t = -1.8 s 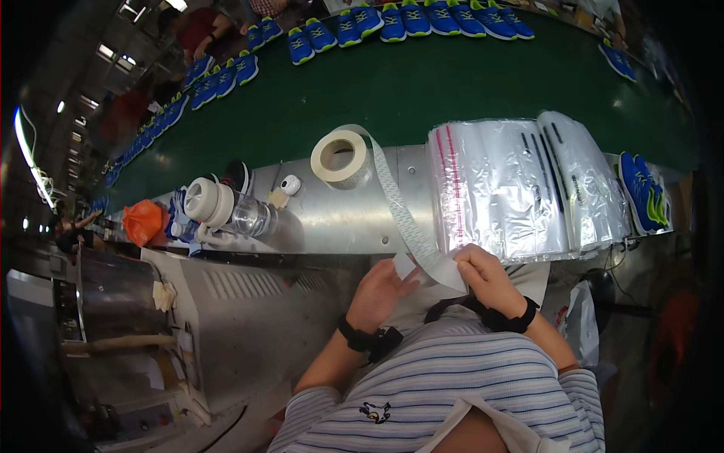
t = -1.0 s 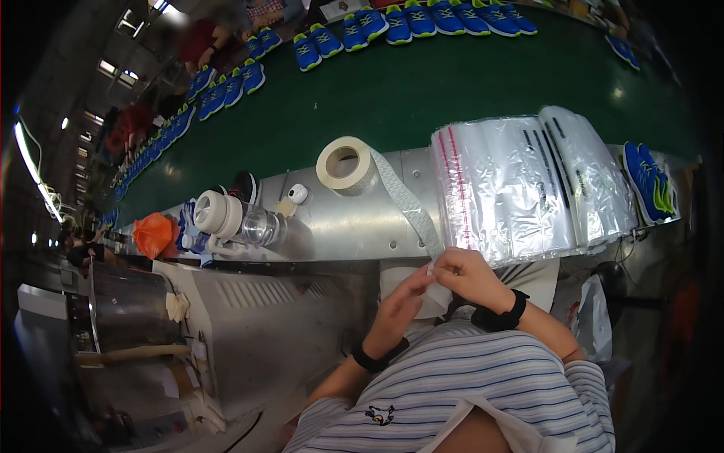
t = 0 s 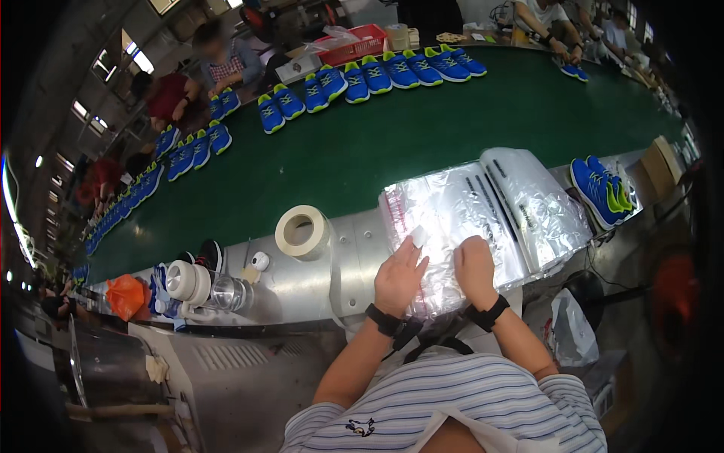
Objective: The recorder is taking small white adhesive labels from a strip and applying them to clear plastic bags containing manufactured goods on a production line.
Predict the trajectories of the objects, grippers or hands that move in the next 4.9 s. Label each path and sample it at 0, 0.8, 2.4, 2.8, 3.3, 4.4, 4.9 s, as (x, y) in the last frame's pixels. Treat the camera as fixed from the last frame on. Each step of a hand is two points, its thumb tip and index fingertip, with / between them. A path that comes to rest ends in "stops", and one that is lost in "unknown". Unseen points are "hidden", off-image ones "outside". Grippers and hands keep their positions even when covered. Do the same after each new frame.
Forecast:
clear plastic bag: (452, 236) (450, 235) (465, 231) (450, 232) (446, 233) (440, 227) (434, 240)
left hand: (392, 256)/(411, 238) (371, 258)/(409, 236) (384, 259)/(403, 236) (406, 244)/(422, 230) (432, 242)/(446, 252) (389, 249)/(414, 263) (396, 265)/(399, 270)
right hand: (454, 255)/(462, 251) (447, 286)/(447, 273) (458, 272)/(463, 261) (462, 248)/(463, 249) (448, 289)/(452, 266) (427, 274)/(432, 269) (410, 271)/(418, 271)

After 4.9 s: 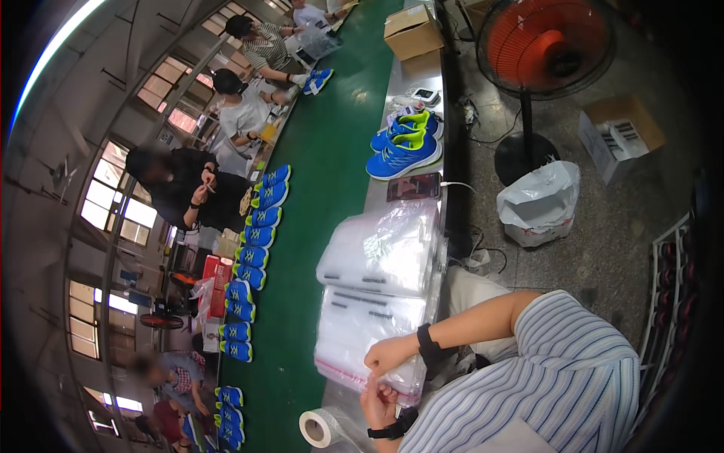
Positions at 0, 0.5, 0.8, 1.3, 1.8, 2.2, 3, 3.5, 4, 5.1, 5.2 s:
clear plastic bag: (373, 337) (367, 257) (385, 249) (372, 251) (372, 251) (372, 251) (372, 251) (372, 251) (372, 251) hidden hidden
small white label: hidden hidden hidden hidden hidden hidden hidden (362, 355) (377, 339) hidden hidden
clear plastic bag: hidden (366, 339) (366, 339) (366, 339) (366, 339) (366, 339) (366, 339) (369, 329) (354, 336) (365, 265) (365, 265)
left hand: (371, 380)/(377, 378) (374, 396)/(380, 400) (385, 432)/(388, 430) (394, 433)/(385, 445) (405, 422)/(411, 414) (405, 412)/(412, 404) (369, 415)/(377, 410) (354, 364)/(366, 350) (362, 340)/(381, 328) (418, 425)/(420, 425) (410, 424)/(413, 421)
right hand: (375, 377)/(381, 369) (409, 206)/(413, 208) (447, 215)/(455, 219) (404, 314)/(412, 314) (398, 421)/(403, 423) (400, 406)/(404, 406) (406, 377)/(412, 371) (386, 318)/(388, 317) (395, 360)/(379, 347) (387, 316)/(389, 315) (402, 376)/(404, 375)

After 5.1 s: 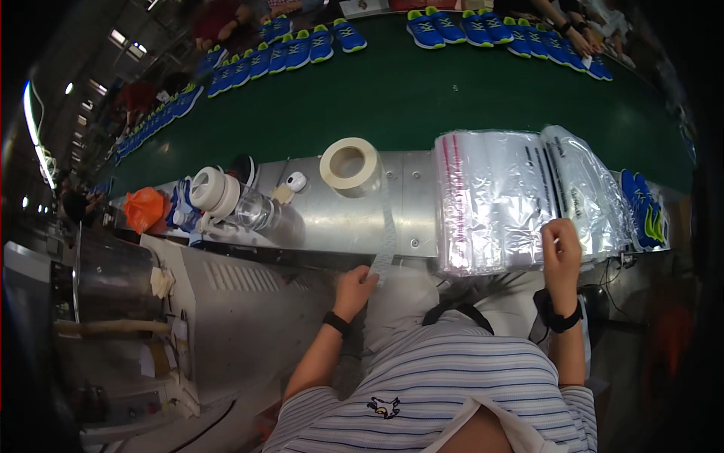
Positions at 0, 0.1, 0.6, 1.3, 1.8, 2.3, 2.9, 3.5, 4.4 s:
small white label: hidden hidden hidden (457, 219) (499, 212) hidden hidden hidden hidden
clear plastic bag: (496, 202) (496, 202) (496, 202) (496, 202) (496, 189) (561, 174) (584, 196) stops
left hand: (373, 277)/(372, 277) (388, 277)/(392, 278) (406, 258)/(401, 250) (444, 215)/(454, 217) (495, 198)/(505, 210) (373, 241)/(375, 234) (394, 270)/(398, 273) (400, 254)/(397, 240) (449, 203)/(467, 206)
right hand: (547, 232)/(547, 234) (476, 263)/(475, 263) (423, 266)/(419, 264) (488, 217)/(497, 216) (493, 243)/(502, 232) (604, 179)/(598, 183) (524, 246)/(524, 244) (414, 262)/(416, 260) (488, 228)/(497, 222)

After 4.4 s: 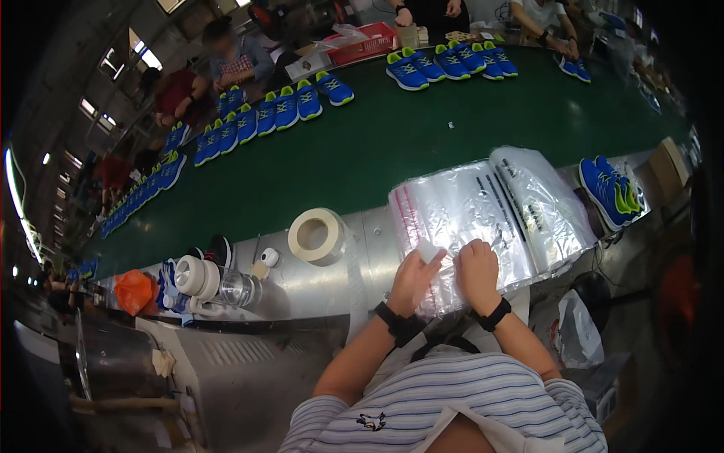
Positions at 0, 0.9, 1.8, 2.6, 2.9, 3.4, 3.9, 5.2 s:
small white label: (427, 250) (467, 240) hidden hidden hidden hidden hidden hidden
clear plastic bag: (458, 230) (459, 226) (541, 209) stops
small white label: hidden hidden hidden hidden hidden hidden (382, 315) (471, 242)
left hand: (413, 251)/(432, 249) (469, 230)/(478, 237) (346, 287)/(326, 270) (343, 252)/(356, 249) (332, 296)/(325, 280) (401, 333)/(404, 329) (367, 309)/(383, 304) (465, 233)/(473, 239)
right hand: (457, 263)/(464, 255) (476, 256)/(476, 247) (595, 243)/(595, 252) (410, 310)/(408, 317) (442, 334)/(449, 341) (407, 330)/(411, 327) (441, 322)/(447, 320) (487, 253)/(489, 253)

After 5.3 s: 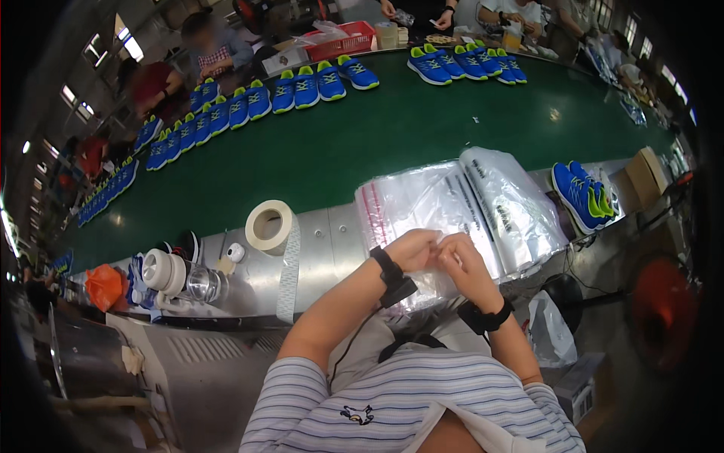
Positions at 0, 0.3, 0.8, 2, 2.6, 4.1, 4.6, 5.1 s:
clear plastic bag: (425, 226) (430, 228) (517, 200) (507, 209) (507, 209) hidden hidden hidden
clear plastic bag: hidden hidden (424, 235) (424, 235) (424, 235) (463, 222) (513, 209) (513, 209)
left hand: (438, 228)/(451, 241) (382, 252)/(397, 253) (281, 328)/(285, 330) (360, 322)/(365, 316) (350, 280)/(357, 279) (383, 278)/(390, 271) (352, 316)/(354, 315) (349, 310)/(358, 303)
right hand: (441, 265)/(445, 257) (429, 278)/(428, 267) (567, 237)/(564, 245) (368, 315)/(372, 316) (409, 289)/(417, 283) (514, 207)/(507, 211) (479, 256)/(484, 257) (370, 321)/(370, 310)

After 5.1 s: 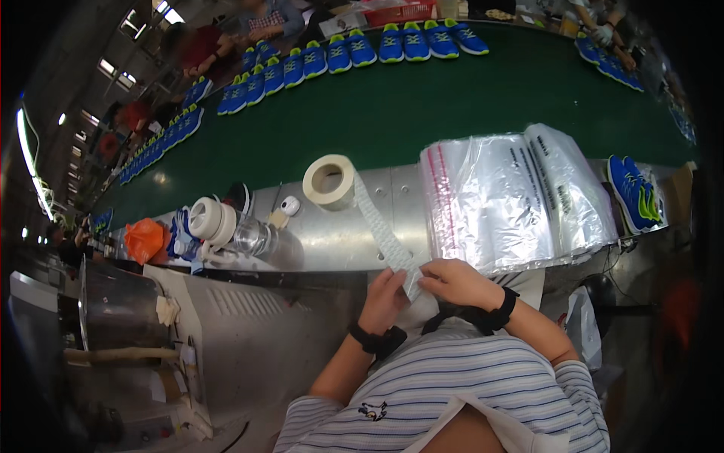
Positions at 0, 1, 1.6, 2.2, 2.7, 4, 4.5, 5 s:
clear plastic bag: (485, 202) (485, 202) (486, 195) (494, 199) (571, 185) stops
small white label: hidden hidden hidden hidden hidden hidden (448, 206) (483, 216)
left hand: (402, 273)/(412, 266) (423, 247)/(427, 247) (488, 206)/(496, 211) (399, 254)/(408, 256) (406, 276)/(412, 274) (416, 239)/(424, 234) (438, 203)/(454, 205) (481, 205)/(492, 216)
right hand: (423, 285)/(423, 275) (461, 257)/(471, 258) (510, 220)/(509, 222) (507, 216)/(502, 221) (572, 235)/(576, 229) (464, 243)/(476, 234) (501, 223)/(506, 224) (487, 257)/(495, 231)

